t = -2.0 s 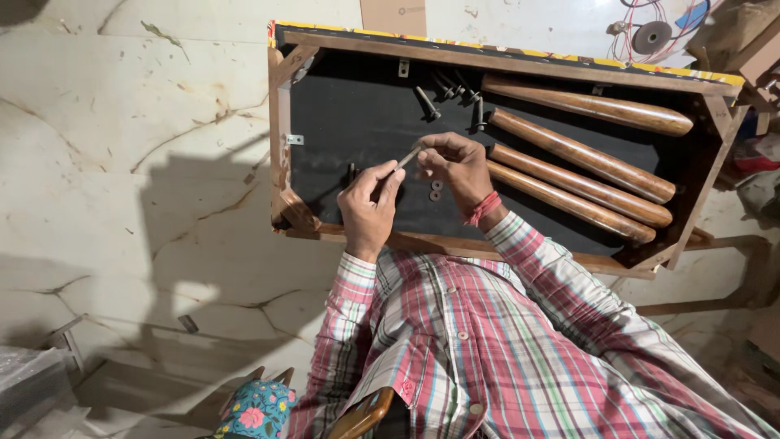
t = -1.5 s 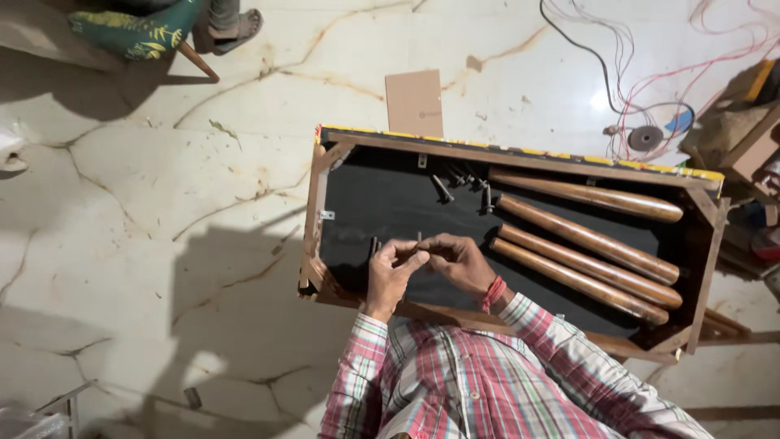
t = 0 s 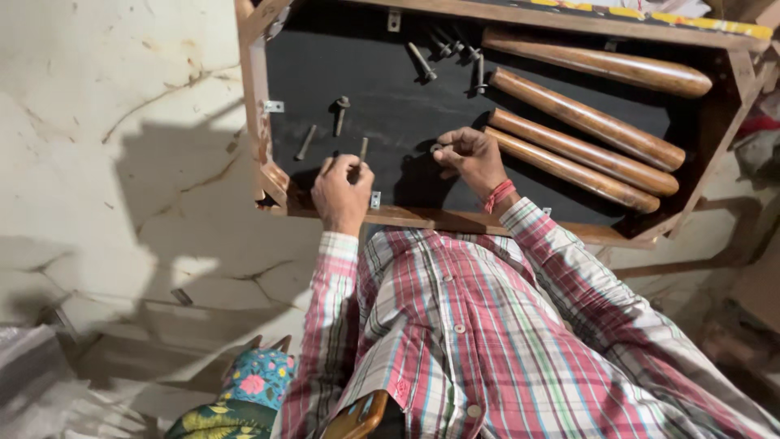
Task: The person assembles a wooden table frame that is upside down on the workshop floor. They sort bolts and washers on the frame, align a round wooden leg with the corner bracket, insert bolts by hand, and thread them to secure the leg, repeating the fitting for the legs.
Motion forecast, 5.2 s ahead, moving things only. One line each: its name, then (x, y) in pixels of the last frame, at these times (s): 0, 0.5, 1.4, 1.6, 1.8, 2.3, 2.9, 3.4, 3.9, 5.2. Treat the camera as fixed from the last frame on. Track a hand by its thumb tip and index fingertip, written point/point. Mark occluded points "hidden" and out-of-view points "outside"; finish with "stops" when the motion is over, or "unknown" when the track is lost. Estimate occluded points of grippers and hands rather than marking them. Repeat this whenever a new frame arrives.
steel bolt: (362, 154) (432, 149) (407, 150) (400, 152) (394, 144) (395, 155) (382, 152) (370, 150) (377, 88) (401, 69)
steel bolt: (306, 141) (306, 141) (306, 141) (306, 141) (306, 141) (306, 141) (306, 141) (306, 141) (267, 80) (366, 154)
left hand: (365, 163)/(357, 162) (423, 163)/(419, 155) (411, 161)/(409, 155) (403, 164)/(406, 166) (397, 157)/(395, 156) (400, 149)/(390, 145) (403, 208)/(397, 197) (380, 165)/(379, 146) (297, 110)/(275, 85) (371, 158)/(365, 151)
right hand: (438, 151)/(440, 146) (438, 143)/(433, 131) (426, 141)/(417, 125) (420, 148)/(403, 126) (413, 143)/(403, 130) (403, 169)/(397, 156) (404, 221)/(394, 200) (388, 176)/(380, 152) (389, 119)/(384, 88) (446, 147)/(445, 132)

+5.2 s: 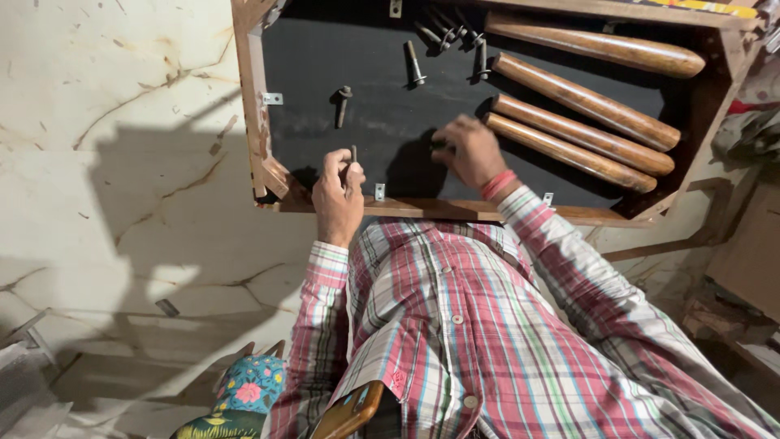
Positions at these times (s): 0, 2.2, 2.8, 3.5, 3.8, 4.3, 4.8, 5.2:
tapered wooden leg: (570, 152) (570, 152) (570, 152) (570, 152) (570, 152) (570, 152) (570, 152) (561, 107)
steel bolt: (353, 160) hidden hidden (424, 112) (432, 92) stops
left hand: (356, 163)/(349, 155) (474, 168)/(475, 154) (425, 186)/(414, 149) (402, 185)/(387, 171) (413, 131)/(403, 125) (362, 103)/(377, 85) (438, 95)/(447, 71) (459, 110)/(465, 90)
right hand: (438, 151)/(438, 133) (460, 175)/(455, 162) (425, 160)/(424, 148) (442, 132)/(436, 118) (502, 108)/(504, 112) (452, 254)/(463, 253) (503, 170)/(511, 164) (520, 128)/(526, 101)

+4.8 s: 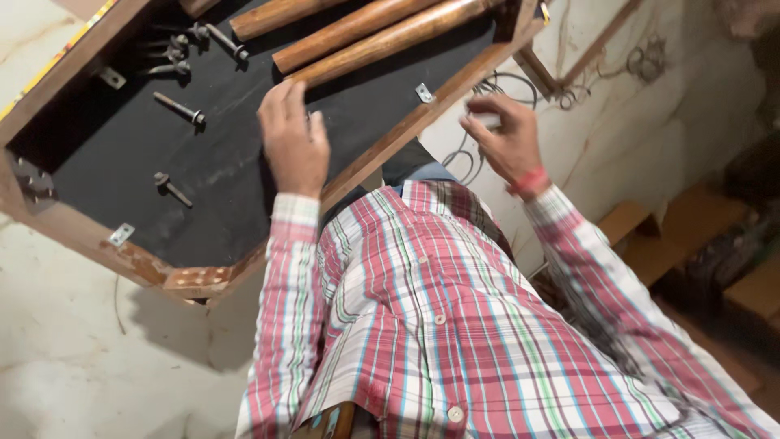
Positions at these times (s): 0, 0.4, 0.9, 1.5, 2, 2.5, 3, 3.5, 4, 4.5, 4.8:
tapered wooden leg: (396, 40) (428, 42) outside outside (649, 31) (588, 79) (584, 56) (578, 47) (599, 38) (600, 67) (597, 65)
left hand: (319, 112)/(299, 81) (357, 104)/(341, 79) (446, 23)/outside outside (682, 47)/outside (628, 85)/(588, 68) (608, 46)/(593, 22) (599, 29)/outside (629, 24)/outside (607, 68)/outside (560, 71)/(562, 29)
right hand: (464, 122)/(469, 106) (446, 48)/(424, 15) outside outside (644, 11)/(583, 21) (560, 79)/(536, 79) (590, 38)/(570, 50) (595, 46)/(570, 45) (600, 46)/(568, 35) (593, 50)/(564, 41) (595, 69)/(572, 70)

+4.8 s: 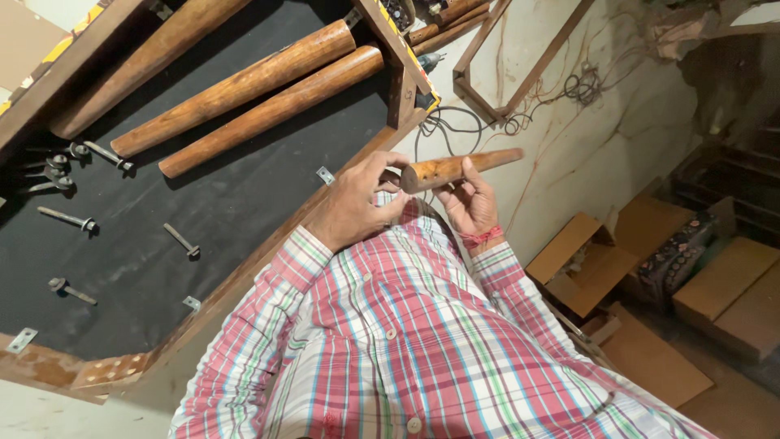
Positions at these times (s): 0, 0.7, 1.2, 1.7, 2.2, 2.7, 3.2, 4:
tapered wooden leg: (461, 168) (523, 143) (569, 129) (539, 132) (505, 138) (501, 101) (514, 117) (531, 115)
steel bolt: (182, 240) (182, 240) (182, 240) (182, 240) (182, 240) (173, 230) (297, 138) (375, 63)
left hand: (406, 197)/(405, 161) (392, 166)/(391, 145) (332, 169)/(328, 155) (316, 178)/(311, 166) (321, 187)/(308, 175) (197, 224)/(166, 242) (311, 135)/(311, 126) (384, 85)/(377, 71)
right hand: (470, 160)/(454, 158) (492, 143)/(492, 130) (507, 121)/(526, 107) (469, 102)/(492, 104) (428, 117)/(446, 97) (433, 105)/(441, 82) (415, 109)/(433, 84) (433, 101)/(452, 84)

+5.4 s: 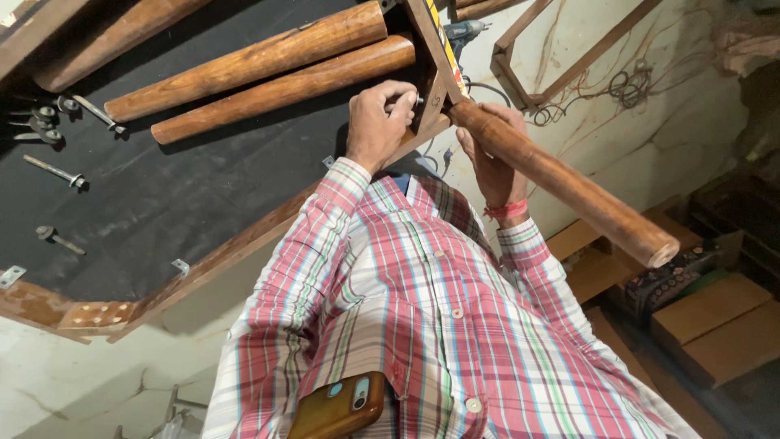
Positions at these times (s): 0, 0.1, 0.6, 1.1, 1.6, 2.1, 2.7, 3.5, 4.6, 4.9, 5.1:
tapered wooden leg: (559, 180) (560, 181) (561, 182) (575, 172) (545, 174) (538, 166) (543, 163) (551, 160) (553, 154) (560, 149) (560, 141)
steel bolt: (414, 100) (414, 102) (420, 97) hidden hidden hidden hidden (428, 78) (427, 85) stops
left hand: (415, 88)/(418, 85) (417, 89)/(417, 84) (428, 86)/(427, 83) (410, 98)/(418, 88) (420, 96)/(413, 93) (414, 84)/(414, 81) (425, 72)/(424, 63) (429, 67)/(428, 75) (433, 64)/(430, 74) (426, 78)/(430, 81) (389, 85)/(410, 68)
right hand: (458, 132)/(482, 109) (461, 132)/(485, 109) (463, 131)/(487, 107) (462, 129)/(483, 105) (458, 123)/(481, 100) (455, 113)/(480, 85) (459, 105)/(484, 77) (457, 105)/(481, 75) (453, 103)/(477, 75) (449, 102)/(475, 72) (446, 100)/(473, 67)

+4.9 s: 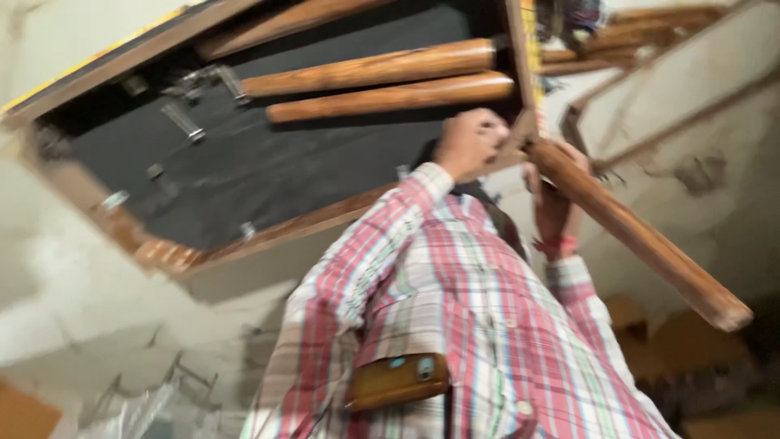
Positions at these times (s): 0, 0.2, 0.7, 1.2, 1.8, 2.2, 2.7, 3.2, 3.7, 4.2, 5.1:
tapered wooden leg: (636, 233) (638, 224) (652, 227) (638, 232) (641, 240) (649, 243) (653, 245) (652, 250) (646, 245) (640, 241) (638, 233)
tapered wooden leg: (390, 99) (390, 99) (390, 99) (393, 91) (377, 53) stops
steel bolt: (183, 122) (183, 122) (182, 116) (492, 104) (497, 125) (489, 117) (500, 131) hidden hidden hidden hidden
left hand: (504, 128)/(508, 131) (468, 126)/(494, 115) (188, 106)/(186, 127) (497, 111)/(495, 96) (499, 118)/(496, 115) (511, 116)/(498, 101) (510, 116)/(502, 122) (512, 130)/(537, 103) (501, 121)/(532, 100) (511, 118)/(525, 102) (499, 109)/(534, 75)
right hand: (524, 156)/(558, 133) (521, 154)/(556, 128) (531, 158)/(561, 136) (527, 155)/(557, 132) (530, 158)/(560, 136) (533, 164)/(564, 142) (531, 154)/(565, 132) (530, 156)/(565, 133) (531, 153)/(565, 131) (528, 148)/(561, 123) (524, 137)/(558, 115)

